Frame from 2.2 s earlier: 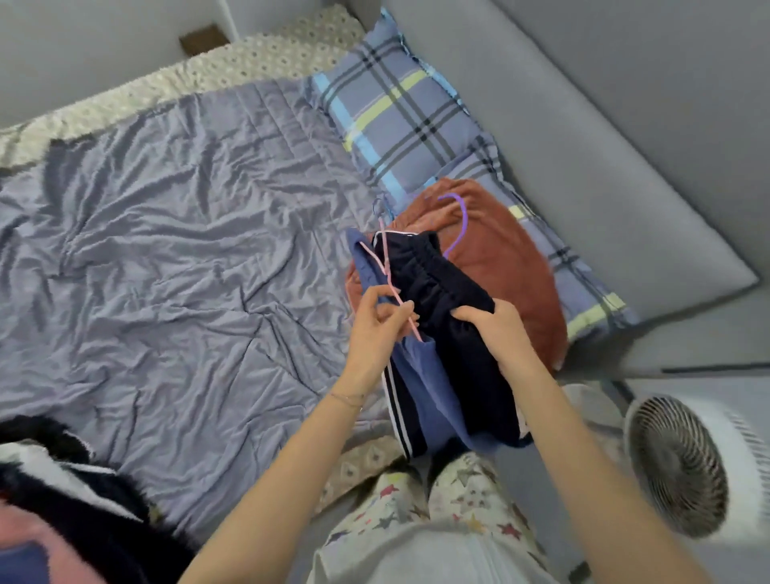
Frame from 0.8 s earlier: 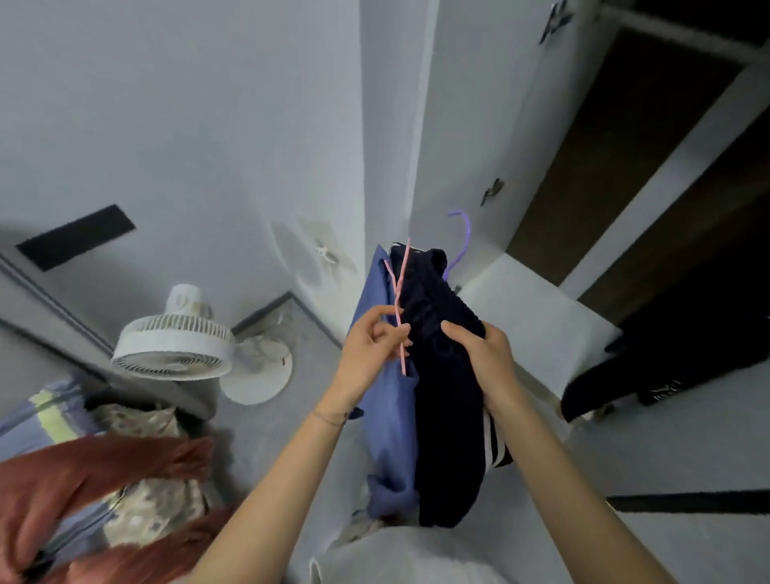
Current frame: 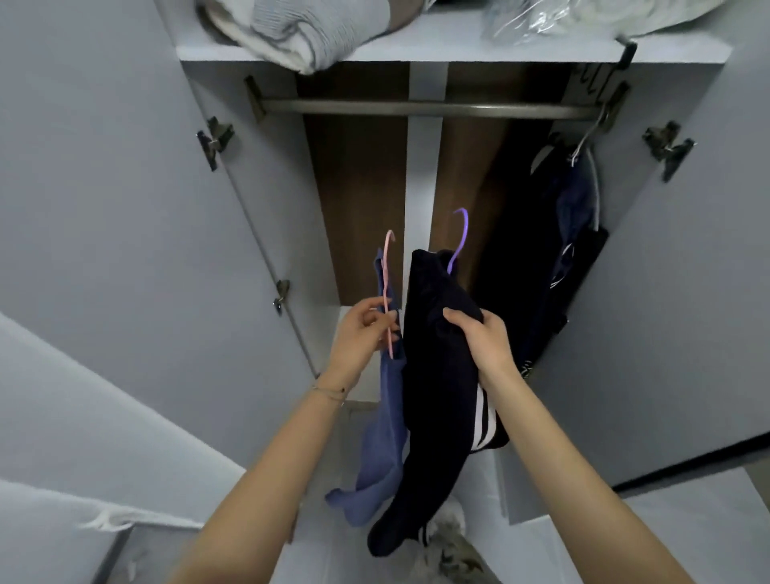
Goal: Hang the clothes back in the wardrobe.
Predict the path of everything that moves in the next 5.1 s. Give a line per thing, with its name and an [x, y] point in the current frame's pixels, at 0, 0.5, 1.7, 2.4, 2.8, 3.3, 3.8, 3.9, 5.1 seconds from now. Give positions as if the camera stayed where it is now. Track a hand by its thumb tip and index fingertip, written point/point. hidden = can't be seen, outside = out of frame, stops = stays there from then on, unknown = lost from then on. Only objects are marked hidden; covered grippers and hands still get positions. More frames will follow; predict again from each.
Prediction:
blue pants on pink hanger: [387, 409] [449, 289] [465, 230] [483, 226] [492, 213] [507, 214] [521, 230] [519, 228] [518, 307]
navy white-striped pants on purple hanger: [440, 385] [485, 304] [529, 271] [530, 271] [537, 281] stops
left hand: [393, 315]/[394, 305] [442, 225]/[440, 222] [480, 174]/[479, 173] [494, 178]/[495, 174] [519, 150]/[517, 144] [545, 154]/[543, 151] [556, 170]/[552, 159] [550, 176]/[545, 162] [621, 541]/[660, 525]
right hand: [443, 310]/[443, 310] [500, 210]/[498, 213] [562, 172]/[573, 181] [555, 181]/[575, 176] [555, 170]/[561, 160] [571, 189]/[582, 175] [578, 199]/[589, 183] [576, 200]/[586, 184] outside

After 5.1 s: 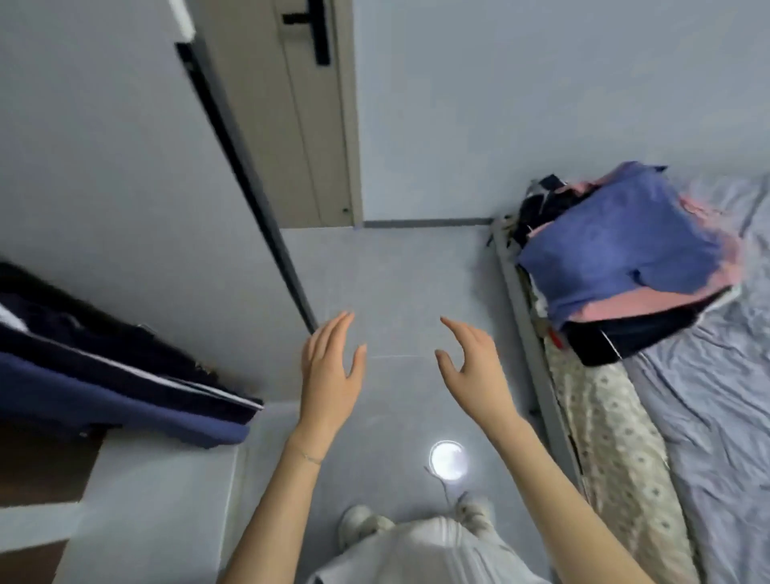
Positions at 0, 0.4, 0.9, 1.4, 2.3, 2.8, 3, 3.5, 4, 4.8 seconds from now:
rust fleece pants on blue hanger: hidden outside outside outside outside outside outside outside outside [228, 514]
left hand: [359, 348]/[348, 318] [684, 364]/[684, 332] outside outside outside outside outside outside outside outside
right hand: [441, 354]/[443, 321] outside outside outside outside outside outside outside outside [109, 503]/[136, 476]

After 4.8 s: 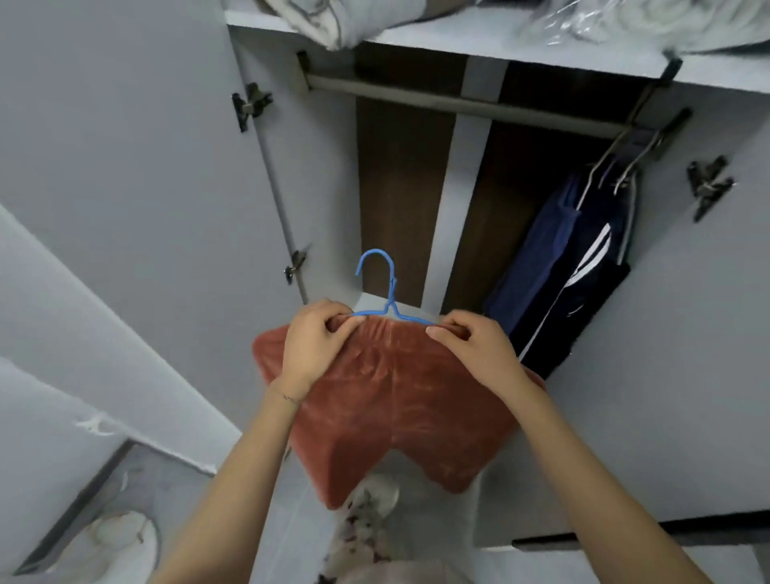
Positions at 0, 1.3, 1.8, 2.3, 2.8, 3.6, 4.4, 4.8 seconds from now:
rust fleece pants on blue hanger: [395, 397] [527, 245] [530, 242] [534, 254] [533, 230] [533, 230] hidden hidden
left hand: [359, 320]/[352, 325] [443, 212]/[444, 194] [444, 211]/[445, 195] [448, 215]/[450, 197] [494, 229]/[497, 211] outside unknown
right hand: [427, 327]/[438, 341] [582, 190]/[572, 196] [592, 183]/[581, 192] [599, 198]/[600, 199] [553, 244]/[576, 228] outside unknown

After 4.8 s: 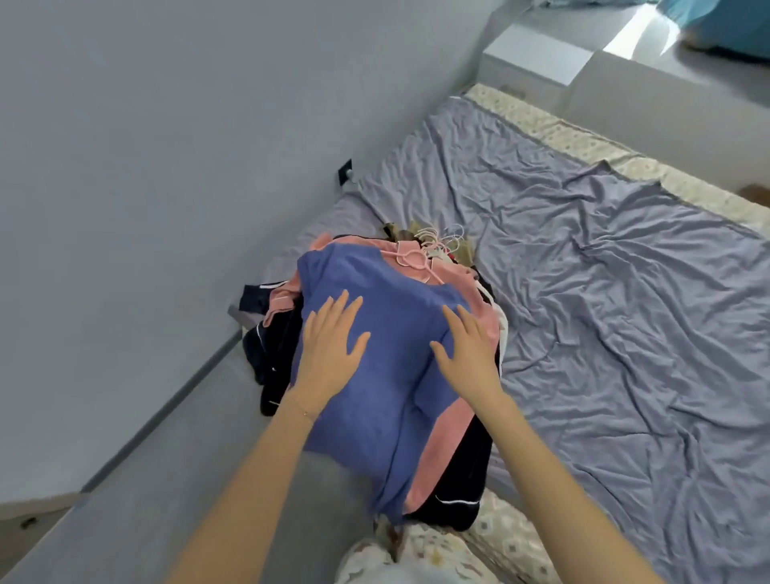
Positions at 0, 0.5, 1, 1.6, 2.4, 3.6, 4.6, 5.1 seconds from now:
blue top on pink hanger: [379, 361] [379, 361] [380, 347] [372, 351] [366, 355] [298, 461] outside outside
pink collared shirt on white hanger: [448, 415] [448, 415] [448, 415] [448, 415] [433, 290] outside hidden hidden
left hand: [365, 332]/[358, 297] [386, 280]/[377, 259] [401, 282]/[396, 270] [406, 274]/[404, 274] [396, 280]/[394, 281] [189, 472]/[206, 468] unknown
right hand: [436, 343]/[447, 308] [443, 293]/[451, 276] [441, 286]/[440, 284] [441, 281]/[442, 275] [445, 292]/[459, 296] [246, 410]/[294, 421] unknown

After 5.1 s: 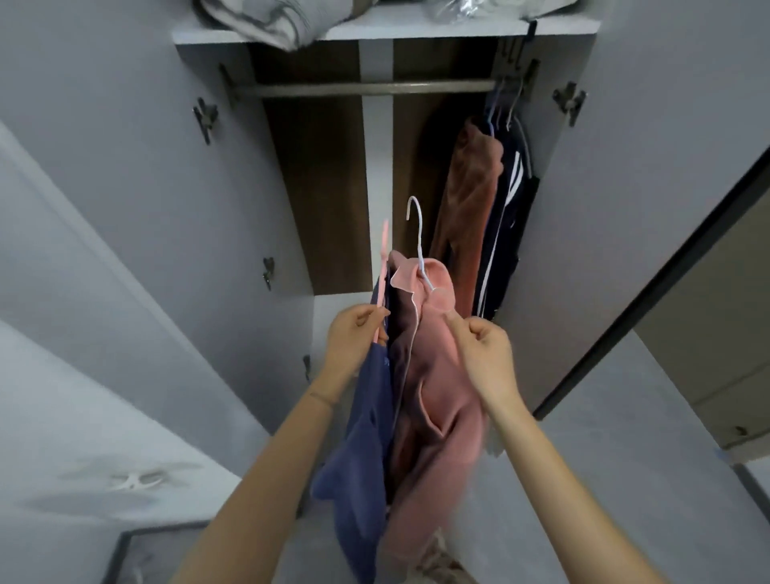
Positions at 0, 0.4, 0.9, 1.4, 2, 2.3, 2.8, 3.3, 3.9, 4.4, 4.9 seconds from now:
blue top on pink hanger: [361, 440] [350, 339] [337, 286] [296, 246] [280, 258] [283, 268] [242, 252] [242, 252] [242, 252] hidden hidden
pink collared shirt on white hanger: [433, 403] [412, 261] [369, 191] [337, 153] [318, 141] [305, 145] [274, 161] [264, 156] [294, 179] hidden hidden
left hand: [381, 310]/[388, 326] [343, 224]/[351, 238] [307, 162]/[314, 169] [276, 131]/[283, 130] [247, 148]/[257, 141] [262, 144]/[258, 142] [248, 157]/[240, 144] [262, 154]/[255, 146] [420, 206]/[423, 192] [661, 417]/[676, 398] outside
right hand: [447, 312]/[474, 345] [399, 210]/[417, 230] [369, 161]/[381, 176] [348, 125]/[361, 146] [327, 125]/[342, 137] [311, 125]/[323, 139] [276, 147]/[275, 157] [279, 167]/[274, 175] [477, 227]/[486, 213] [768, 517]/outside outside

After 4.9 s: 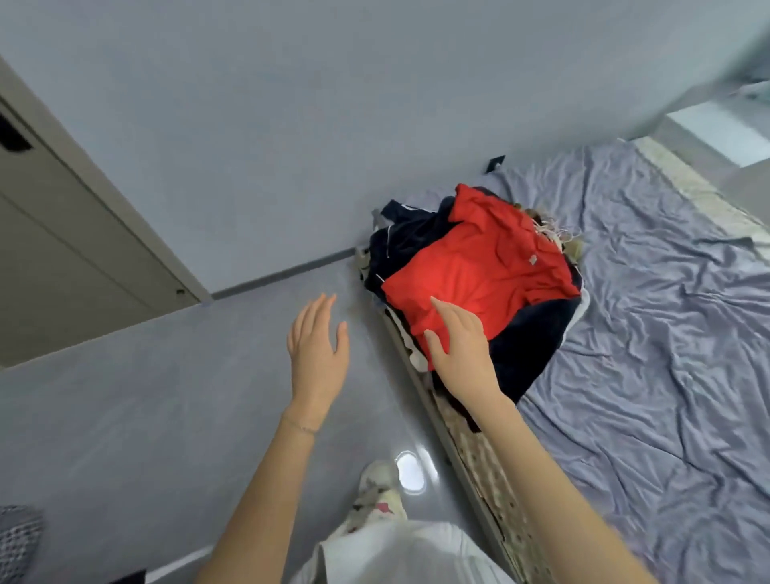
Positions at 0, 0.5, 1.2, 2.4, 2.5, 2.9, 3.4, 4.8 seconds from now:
red polo shirt on pink hanger: [481, 271] [481, 271] [481, 271] [484, 264] [483, 265] [480, 263] [474, 234] outside
navy white-piped top on cream hanger: [529, 343] [529, 343] [529, 343] [529, 343] [534, 329] [532, 321] [530, 233] outside
left hand: [339, 325]/[330, 298] [469, 217]/[465, 199] [513, 211]/[511, 202] [547, 228]/[547, 231] [546, 229]/[547, 231] [530, 220]/[527, 228] [484, 167]/[484, 179] outside
right hand: [430, 332]/[433, 300] [535, 251]/[547, 233] [561, 252]/[570, 247] [564, 255]/[572, 255] [563, 258]/[572, 259] [560, 251]/[563, 261] [542, 176]/[554, 188] outside

